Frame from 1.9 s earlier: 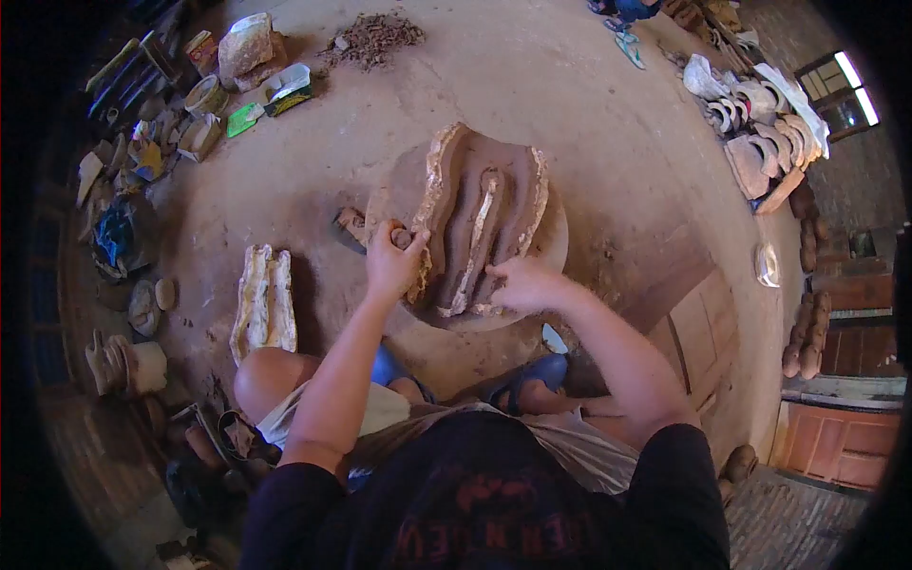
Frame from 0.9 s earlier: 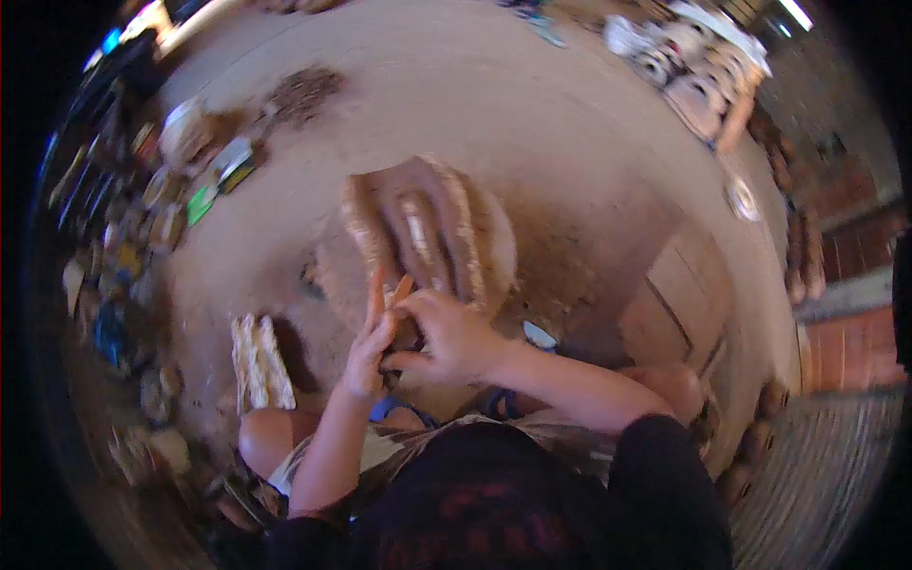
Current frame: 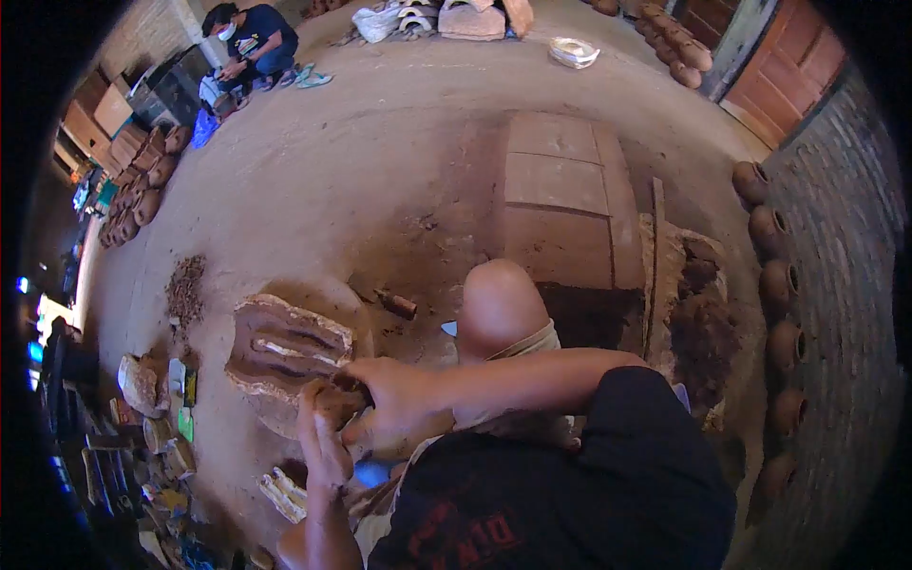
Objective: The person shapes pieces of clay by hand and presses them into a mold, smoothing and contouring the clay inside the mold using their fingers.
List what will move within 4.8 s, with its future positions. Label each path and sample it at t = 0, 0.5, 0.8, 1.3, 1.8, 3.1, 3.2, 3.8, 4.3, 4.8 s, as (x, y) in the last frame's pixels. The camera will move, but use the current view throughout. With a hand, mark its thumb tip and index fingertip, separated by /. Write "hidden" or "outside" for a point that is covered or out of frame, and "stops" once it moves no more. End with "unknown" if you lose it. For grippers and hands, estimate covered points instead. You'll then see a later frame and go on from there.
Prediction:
hand-rolled piece of brown clay: (339, 403) (359, 329) (522, 224) (278, 363) hidden (231, 387) (229, 385) (218, 375) (243, 382) (246, 393)
left hand: (324, 412)/(333, 388) (362, 377)/(309, 314) (264, 399)/(265, 349) (235, 351)/(265, 311) (230, 429)/(240, 357) (204, 384)/(221, 354) (205, 385)/(207, 356) (194, 375)/(195, 365) (225, 387)/(231, 376) (233, 400)/(241, 388)
right hand: (355, 419)/(348, 398) (346, 352)/(349, 313) (502, 225)/(518, 218) (305, 369)/(295, 324) (277, 392)/(260, 355) (212, 372)/(212, 370) (221, 343)/(218, 355) (205, 369)/(207, 371) (230, 368)/(240, 363) (230, 393)/(241, 384)

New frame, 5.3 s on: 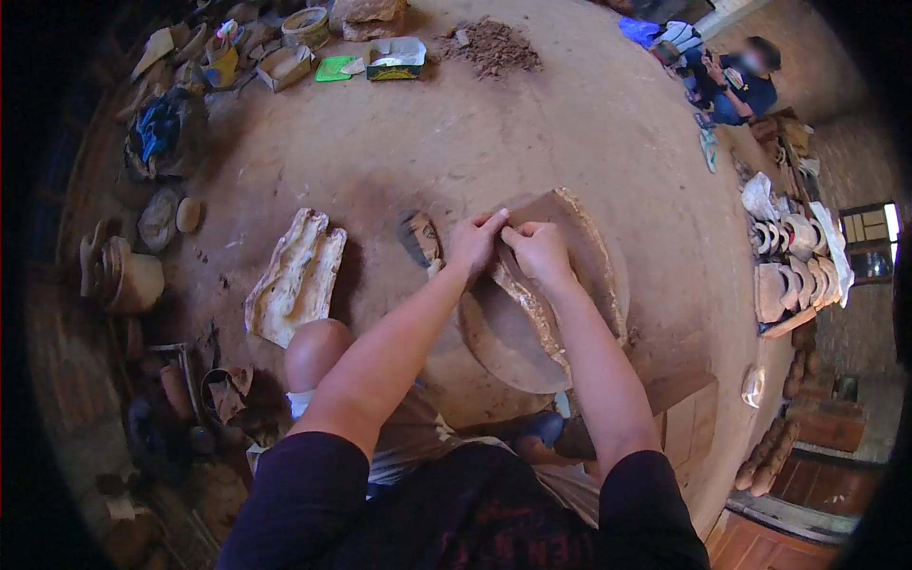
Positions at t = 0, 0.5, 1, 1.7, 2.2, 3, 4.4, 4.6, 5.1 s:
hand-rolled piece of brown clay: (503, 242) (502, 245) (507, 254) (517, 270) (527, 282) (539, 310) hidden hidden hidden
left hand: (503, 214)/(502, 226) (501, 215)/(498, 224) (504, 211)/(497, 218) (505, 209)/(500, 215) stops
right hand: (504, 232)/(507, 241) (506, 251)/(520, 250) (518, 267)/(525, 268) (530, 284)/(537, 279) (538, 289)/(543, 292) (548, 315)/(553, 315) (563, 348)/(563, 343) (562, 354)/(564, 346) (566, 363)/(569, 357)

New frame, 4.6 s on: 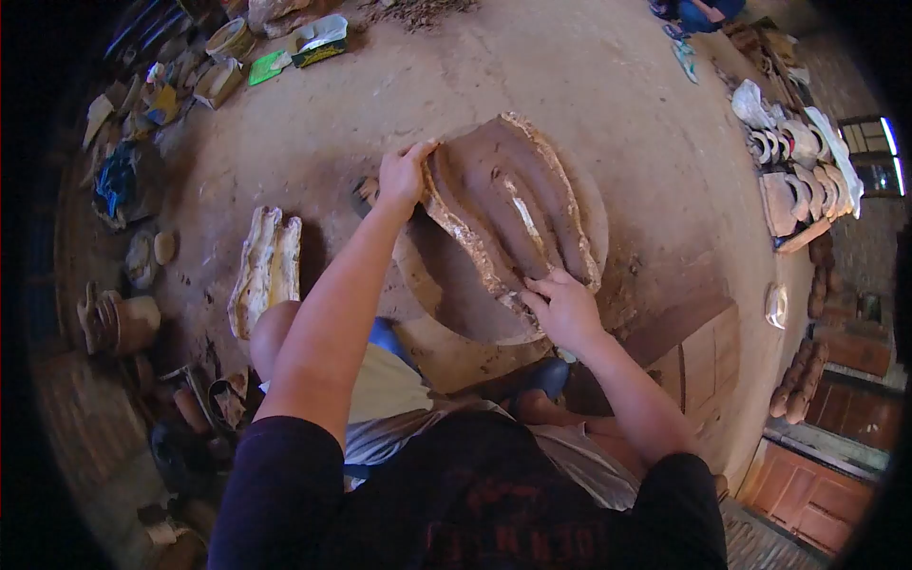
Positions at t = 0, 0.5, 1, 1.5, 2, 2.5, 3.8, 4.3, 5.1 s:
left hand: (428, 142)/(431, 149) (428, 144)/(431, 151) (425, 147)/(425, 155) (427, 146)/(428, 154) (426, 145)/(429, 152) (423, 150)/(426, 157) (400, 223)/(406, 208) (411, 255)/(409, 234) (391, 232)/(397, 220)
right hand: (526, 296)/(530, 286) (535, 305)/(541, 297) (544, 317)/(550, 308) (553, 334)/(560, 327) (540, 323)/(535, 282) (546, 362)/(554, 310) (483, 303)/(487, 242) (423, 317)/(428, 253) (719, 333)/(717, 339)

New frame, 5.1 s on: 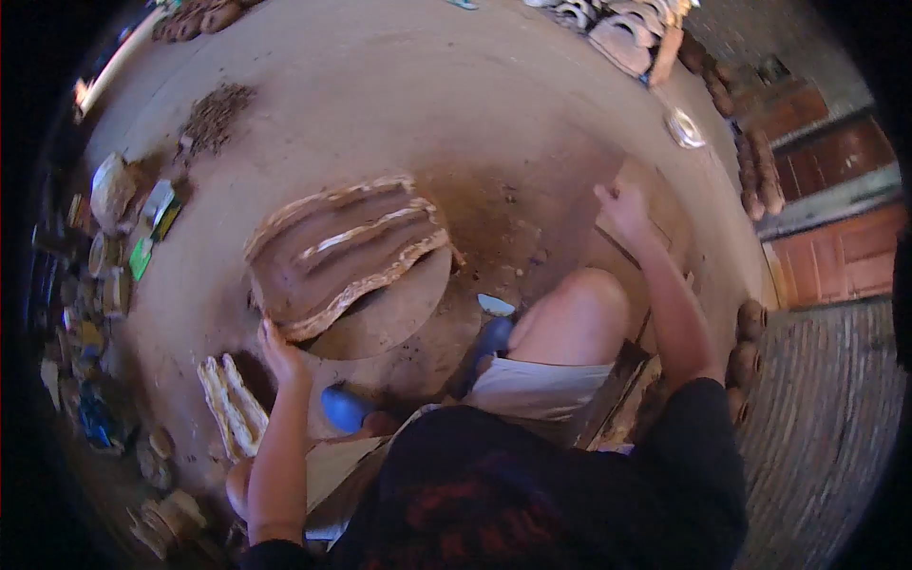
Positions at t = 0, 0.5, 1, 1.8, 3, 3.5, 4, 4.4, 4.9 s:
round turntable: (363, 274) (355, 255) (351, 264) (344, 267) stops
hand-rolled piece of brown clay: hidden hidden (629, 226) (393, 368) (452, 272) (358, 296) (350, 302) (344, 307) (337, 283)
left hand: (263, 323)/(269, 310) (236, 311)/(233, 305) (312, 317)/(297, 311) (374, 342)/(354, 306) (307, 306)/(282, 296) (299, 295)/(351, 252) (316, 338)/(341, 253) (290, 268)/(296, 204) (286, 245)/(310, 198)
right hand: (593, 192)/(600, 198) (579, 278)/(588, 275) (646, 213)/(628, 215) (403, 384)/(392, 350) (453, 237)/(445, 263) (356, 316)/(352, 229) (388, 264)/(362, 223) (385, 293)/(345, 225) (362, 261)/(329, 210)

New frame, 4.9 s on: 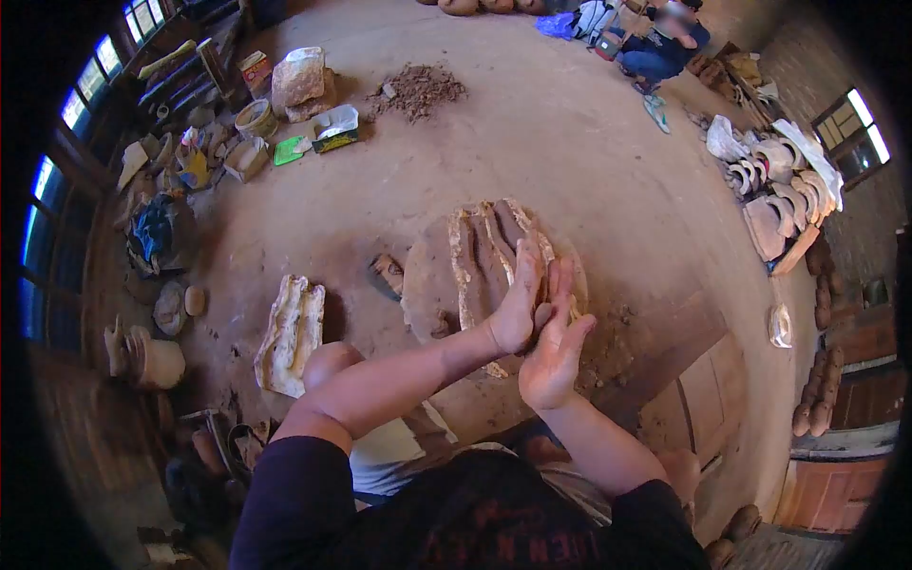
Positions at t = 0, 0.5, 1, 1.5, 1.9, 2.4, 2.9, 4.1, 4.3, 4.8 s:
hand-rolled piece of brown clay: (543, 315) (531, 277) (523, 253) (507, 228) (464, 228) (435, 227) (437, 224) (456, 237) (460, 239) (467, 244)
left hand: (533, 263)/(545, 236) (526, 245)/(530, 210) (510, 207)/(512, 194) (498, 200)/(484, 175) (466, 221)/(456, 209) (443, 226)/(439, 226) (436, 228)/(434, 224) (446, 222)/(435, 225) (447, 222)/(439, 226) (448, 219)/(443, 225)
right hand: (593, 316)/(565, 259) (572, 264)/(548, 227) (559, 234)/(529, 214) (525, 211)/(498, 201) (511, 210)/(510, 212) (471, 226)/(474, 222) (444, 223)/(448, 221) (467, 245)/(475, 240) (469, 243)/(478, 245) (484, 255)/(493, 253)

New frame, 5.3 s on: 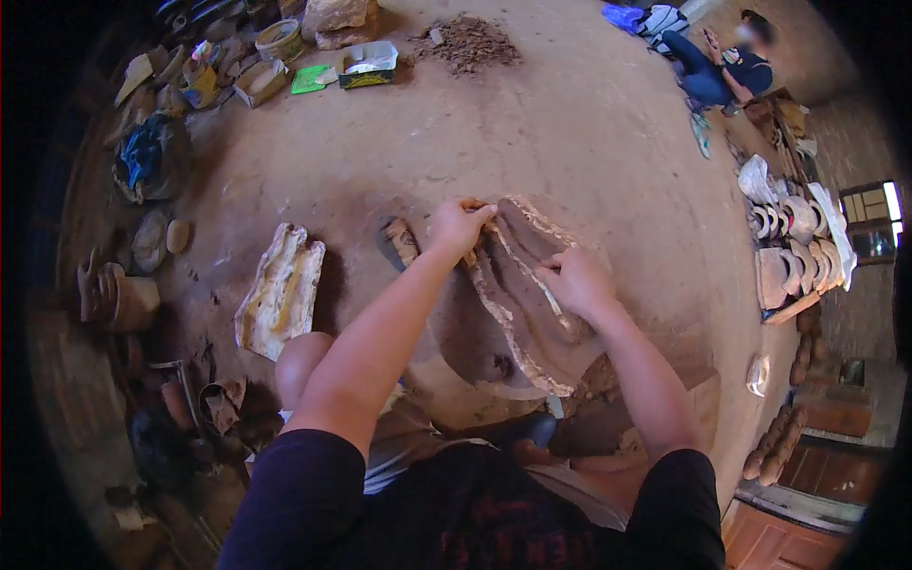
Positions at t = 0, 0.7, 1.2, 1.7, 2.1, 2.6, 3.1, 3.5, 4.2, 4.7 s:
hand-rolled piece of brown clay: (516, 251) (525, 259) (533, 267) (536, 270) hidden hidden hidden hidden hidden hidden
left hand: (495, 209)/(479, 212) (495, 210)/(483, 211) (496, 208)/(483, 209) (490, 209)/(480, 211) (480, 217)/(468, 223) (460, 234)/(443, 233) (487, 229)/(480, 220) (475, 254)/(458, 256) (499, 263)/(491, 236) (496, 277)/(488, 249)
right hand: (541, 274)/(550, 272) (554, 290)/(559, 289) (562, 305)/(568, 298) (571, 311)/(573, 306) (577, 313)/(578, 305) (589, 309)/(592, 303) (590, 304)/(589, 302) (590, 281)/(589, 281) (588, 259)/(589, 253) (570, 275)/(570, 248)

